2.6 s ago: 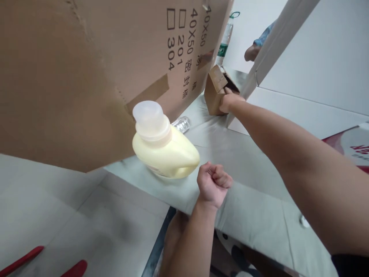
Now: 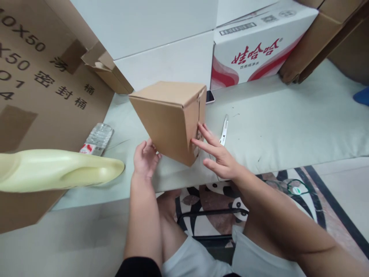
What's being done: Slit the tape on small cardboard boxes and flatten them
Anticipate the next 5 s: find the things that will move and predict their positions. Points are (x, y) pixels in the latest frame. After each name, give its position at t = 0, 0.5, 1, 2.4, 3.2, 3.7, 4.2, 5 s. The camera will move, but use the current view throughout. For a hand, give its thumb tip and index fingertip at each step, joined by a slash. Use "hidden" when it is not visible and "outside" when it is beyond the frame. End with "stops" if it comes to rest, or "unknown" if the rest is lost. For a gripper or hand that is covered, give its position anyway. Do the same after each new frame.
white utility knife: (224, 131) (224, 131) (224, 126) (234, 175) (290, 173) (226, 137) stops
small cardboard box with torn flap: (170, 122) (188, 140) (189, 141) (188, 143) (186, 145) (177, 130) (175, 134) (191, 136)
left hand: (146, 140)/(157, 141) (167, 147)/(170, 144) (181, 153)/(187, 138) (183, 152)/(185, 132) (179, 149)/(180, 130) (163, 139)/(167, 134) (174, 141)/(171, 130) (173, 141)/(176, 136)
right hand: (200, 163)/(188, 140) (212, 151)/(203, 145) (218, 136)/(214, 131) (226, 171)/(218, 173) (288, 162)/(271, 152) (220, 154)/(214, 136) (210, 164)/(202, 148) (217, 149)/(222, 127)

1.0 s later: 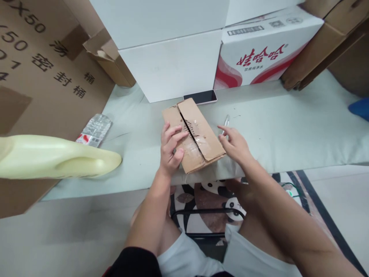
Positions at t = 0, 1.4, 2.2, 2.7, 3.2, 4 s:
white utility knife: (225, 125) (236, 172) (292, 170) (228, 136) stops
small cardboard box with torn flap: (193, 135) (192, 137) (191, 139) (180, 125) (180, 128) (194, 132)
left hand: (182, 148)/(188, 135) (184, 148)/(187, 129) (180, 144)/(182, 126) (164, 134)/(168, 130) (175, 137)/(173, 125) (173, 137)/(177, 133)
right hand: (218, 136)/(215, 130) (227, 168)/(219, 170) (289, 161)/(273, 151) (219, 154)/(215, 135) (210, 162)/(202, 145) (217, 148)/(223, 127)

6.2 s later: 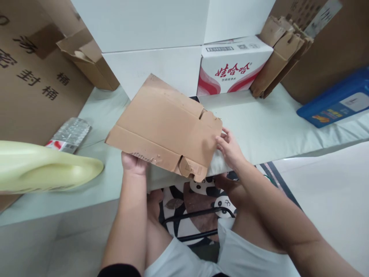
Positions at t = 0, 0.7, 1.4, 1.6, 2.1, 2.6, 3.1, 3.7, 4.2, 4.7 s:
small cardboard box with torn flap: (165, 129) outside (299, 50) (299, 50) hidden hidden hidden hidden hidden hidden
small taped cardboard box: (89, 62) (89, 62) (89, 62) (89, 62) (89, 62) (86, 69) (138, 143) (163, 136) (163, 141) (176, 146)
left hand: (124, 131)/(135, 127) (127, 135)/(134, 133) (133, 133)/(133, 141) (128, 141)/(125, 152) (112, 145)/(116, 157) (122, 138)/(120, 148) (96, 145)/(95, 148) (117, 135)/(120, 123) (108, 144)/(121, 145) (126, 139)/(138, 144)
right hand: (213, 138)/(215, 131) outside (276, 100)/(282, 85) (254, 93)/(251, 82) (105, 106)/(96, 102) (68, 78)/(73, 78) (167, 150)/(165, 161) (202, 147)/(202, 129) (205, 152)/(196, 129) (211, 145)/(208, 144)

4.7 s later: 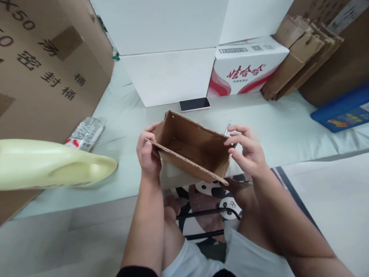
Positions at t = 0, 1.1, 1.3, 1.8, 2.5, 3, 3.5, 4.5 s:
white utility knife: (228, 130) (228, 130) (228, 130) (227, 132) (226, 134) (256, 127) (241, 127) (229, 138)
small taped cardboard box: (191, 148) (206, 146) (196, 131) (217, 132) (206, 144) stops
left hand: (147, 140)/(156, 145) (176, 130)/(182, 127) (157, 127)/(162, 124) (201, 148)/(195, 161) (192, 140)/(199, 133) (192, 142)/(198, 132) (194, 140)/(200, 132) (195, 142)/(192, 126)
right hand: (227, 149)/(223, 147) (247, 143)/(236, 133) (232, 149)/(215, 146) (237, 149)/(230, 136) (221, 145)/(221, 144) (248, 152)/(250, 125) (248, 122)/(226, 122) (224, 135)/(215, 134)

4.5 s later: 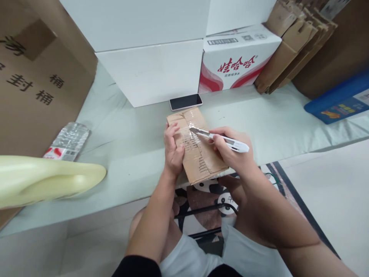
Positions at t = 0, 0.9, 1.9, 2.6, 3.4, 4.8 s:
white utility knife: (221, 139) (220, 138) (241, 143) (222, 152) stops
small taped cardboard box: (197, 146) (196, 145) (196, 146) (184, 129) (198, 122) (190, 150)
left hand: (184, 146)/(181, 128) (183, 145)/(181, 128) (181, 142)/(182, 127) (168, 132)/(166, 126) (176, 141)/(175, 128) unknown
right hand: (214, 137)/(206, 136) (214, 135)/(206, 133) (235, 133)/(224, 135) (215, 155)/(208, 139) (219, 143)/(228, 121) (242, 138)/(242, 124)

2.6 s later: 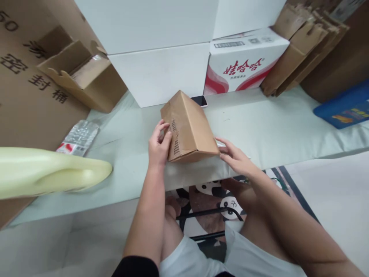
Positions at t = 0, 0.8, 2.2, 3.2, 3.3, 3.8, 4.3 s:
small taped cardboard box: (188, 129) (202, 123) (194, 150) outside outside (333, 34) hidden
left hand: (172, 131)/(170, 126) (180, 141)/(179, 128) unknown
right hand: (218, 156)/(211, 140) (223, 143)/(232, 122) (246, 139)/(247, 126) unknown

